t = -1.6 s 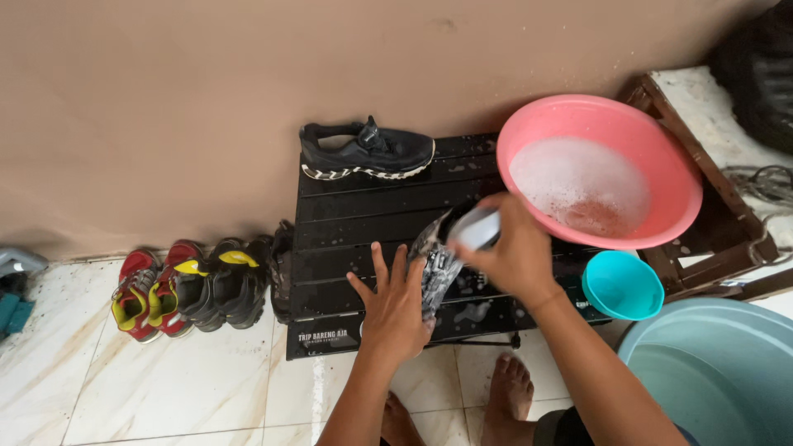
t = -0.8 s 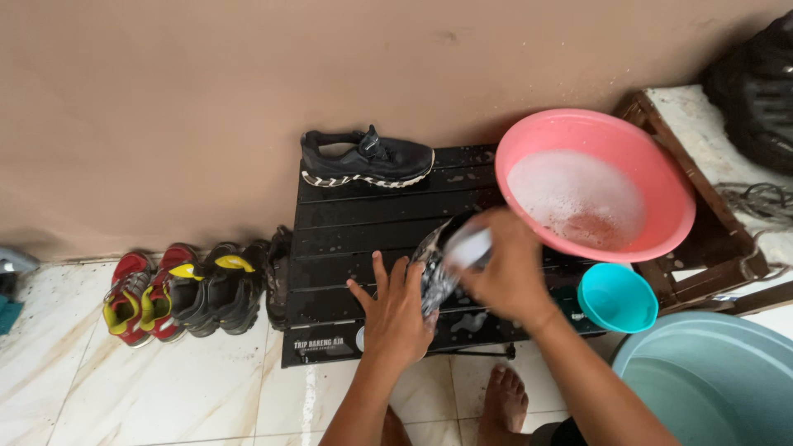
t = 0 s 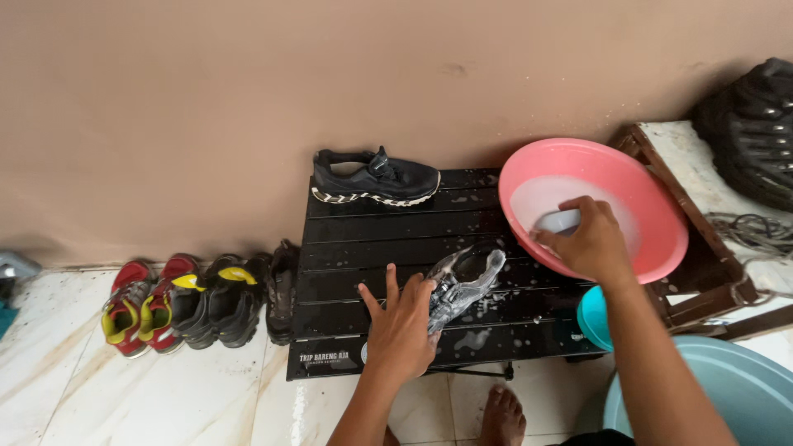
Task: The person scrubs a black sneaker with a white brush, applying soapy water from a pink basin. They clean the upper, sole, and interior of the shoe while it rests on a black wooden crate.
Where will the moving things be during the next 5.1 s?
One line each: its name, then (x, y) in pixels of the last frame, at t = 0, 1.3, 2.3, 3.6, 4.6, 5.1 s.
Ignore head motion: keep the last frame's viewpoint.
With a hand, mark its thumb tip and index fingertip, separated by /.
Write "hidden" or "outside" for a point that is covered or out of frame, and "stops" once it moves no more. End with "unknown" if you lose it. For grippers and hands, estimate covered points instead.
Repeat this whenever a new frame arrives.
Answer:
white scrub brush: (556, 223) (487, 279) (504, 264) (486, 272) (481, 276) (479, 279)
left hand: (436, 341)/(434, 299) (454, 336)/(435, 280) (447, 343)/(428, 288) (447, 342)/(438, 275) (445, 344)/(435, 275) (452, 338)/(428, 274)
right hand: (536, 242)/(564, 219) (475, 304)/(488, 263) (480, 284)/(502, 243) (472, 296)/(488, 275) (467, 300)/(484, 270) (463, 302)/(484, 273)

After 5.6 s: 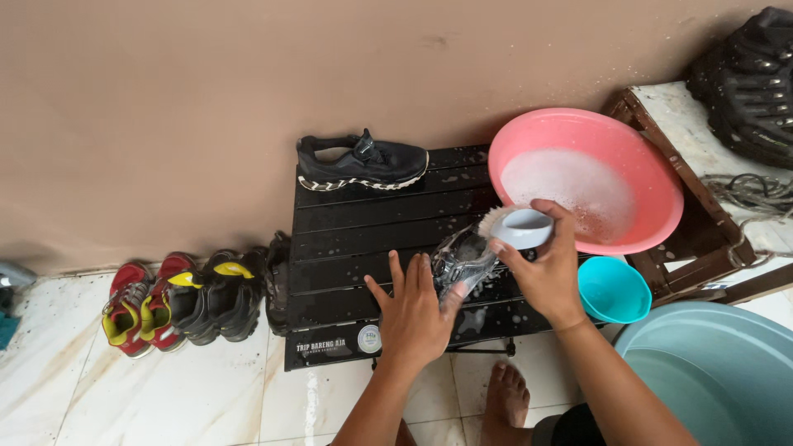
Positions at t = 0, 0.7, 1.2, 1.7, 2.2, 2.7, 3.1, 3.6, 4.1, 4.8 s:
soapy black sneaker: (454, 273) (450, 275) (453, 270) (451, 277) (443, 282) (406, 280) (419, 259) (418, 255) (416, 256) (423, 256)
white scrub brush: (519, 228) (479, 223) (478, 209) (464, 234) (486, 223) (489, 260) (492, 267) (473, 259) (459, 264) (477, 260)
left hand: (464, 291)/(425, 264) (438, 288)/(437, 281) (434, 291)/(438, 286) (433, 287)/(434, 287) (423, 294)/(420, 291) (404, 276)/(389, 260) (484, 338)/(423, 248) (485, 327)/(426, 250) (476, 335)/(424, 257) (481, 326)/(415, 259)
right hand: (498, 251)/(537, 213) (468, 254)/(494, 223) (467, 237)/(481, 202) (455, 263)/(457, 242) (482, 238)/(499, 218) (500, 253)/(501, 261) (492, 275)/(501, 267) (463, 278)/(478, 252) (451, 287)/(469, 260) (470, 279)/(492, 252)

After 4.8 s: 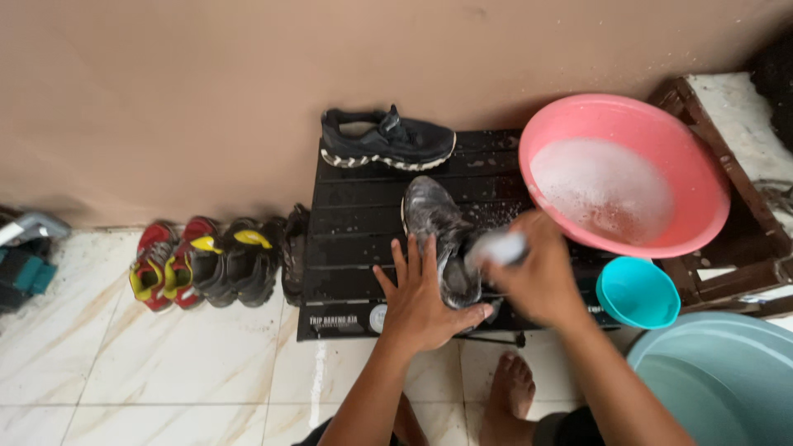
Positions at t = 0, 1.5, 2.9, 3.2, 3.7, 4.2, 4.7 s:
white scrub brush: (497, 249) (471, 279) (488, 257) (471, 294) (472, 292) (477, 277) (487, 260)
left hand: (495, 317)/(432, 243) (486, 320)/(424, 247) (486, 318)/(425, 244) (480, 328)/(429, 245) (485, 325)/(430, 243) stops
right hand: (487, 267)/(513, 242) (475, 305)/(484, 277) (479, 281)/(498, 254) (461, 324)/(484, 301) (472, 323)/(479, 298) (472, 296)/(488, 286) (482, 283)/(498, 268)

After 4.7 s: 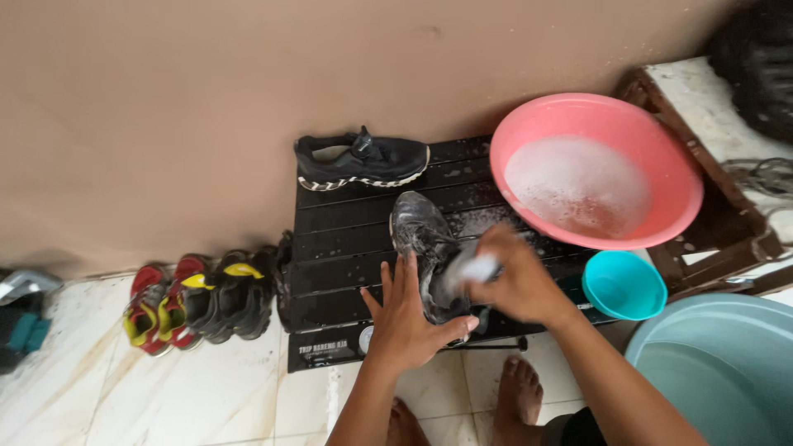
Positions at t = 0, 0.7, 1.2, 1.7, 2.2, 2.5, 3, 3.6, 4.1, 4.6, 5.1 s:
soapy black sneaker: (429, 253) (427, 252) (430, 257) (431, 263) (430, 258) (425, 258) (433, 262) (410, 255) (382, 245) (408, 233) (421, 249)
white scrub brush: (468, 270) (460, 282) (484, 255) (560, 205) (445, 248) (435, 275) (490, 249) (493, 274) (501, 244) (498, 251) (589, 198)
left hand: (476, 329)/(409, 260) (476, 328)/(409, 260) (476, 329)/(413, 260) (460, 353)/(415, 258) (467, 354)/(419, 262) (468, 348)/(418, 262) (461, 353)/(417, 260) (397, 278)/(381, 267) (310, 259)/(306, 272) (383, 280)/(360, 247) (413, 317)/(393, 283)
right hand: (466, 293)/(479, 277) (455, 307)/(471, 290) (470, 273)/(491, 260) (545, 224)/(568, 226) (441, 276)/(451, 252) (431, 306)/(440, 285) (475, 265)/(501, 244) (483, 294)/(499, 276) (500, 246)/(509, 247) (491, 257)/(503, 255) (567, 196)/(602, 185)

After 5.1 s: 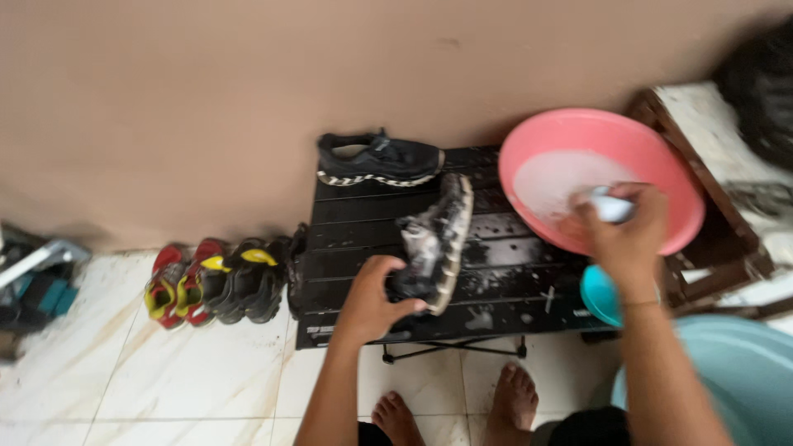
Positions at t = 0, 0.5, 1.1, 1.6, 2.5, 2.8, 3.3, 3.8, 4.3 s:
soapy black sneaker: (436, 245) (454, 251) (448, 246) (438, 263) (468, 279) (466, 278) (475, 275) (460, 270) (462, 266)
white scrub brush: (603, 207) (610, 199) (484, 265) (494, 263) (545, 264) (543, 265) (551, 247) (541, 254) (540, 251)
left hand: (424, 308)/(407, 276) (437, 314)/(433, 281) (481, 326)/(445, 242) (466, 290)/(402, 259) (501, 313)/(470, 274) (496, 308)/(462, 271) (511, 313)/(470, 265) (489, 305)/(445, 260) (493, 302)/(449, 262)
right hand: (582, 204)/(617, 196) (586, 203)/(620, 193) (505, 254)/(484, 250) (481, 275)/(490, 254) (519, 279)/(559, 247) (517, 281)/(548, 260) (526, 257)/(562, 228) (512, 270)/(543, 238) (514, 282)/(552, 231)

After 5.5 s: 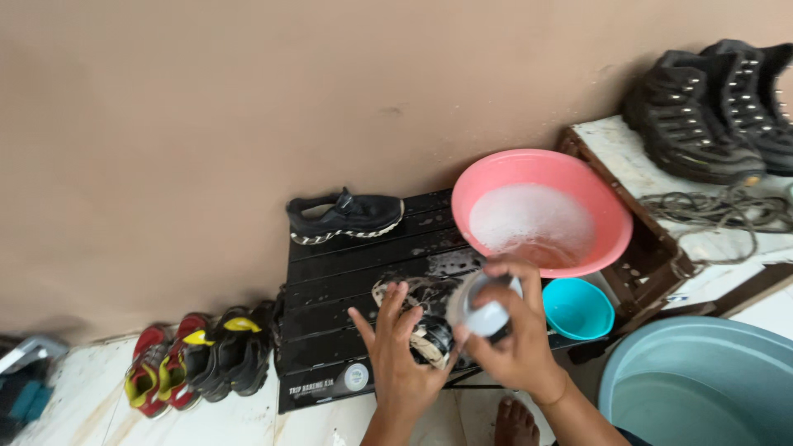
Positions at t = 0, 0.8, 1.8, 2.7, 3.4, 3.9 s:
soapy black sneaker: (429, 317) (425, 315) (421, 314) (421, 314) (420, 314) (387, 303)
white scrub brush: (483, 305) (492, 276) (468, 330) (478, 291) (467, 311) (463, 309)
left hand: (462, 342)/(424, 317) (450, 343)/(410, 311) (456, 352)/(421, 316) (451, 340)/(411, 313) (453, 343)/(413, 311) (414, 327)/(362, 304)
right hand: (464, 334)/(478, 311) (490, 281)/(494, 263) (443, 364)/(459, 329) (460, 302)/(473, 285) (442, 345)/(472, 286) (446, 329)/(455, 306)

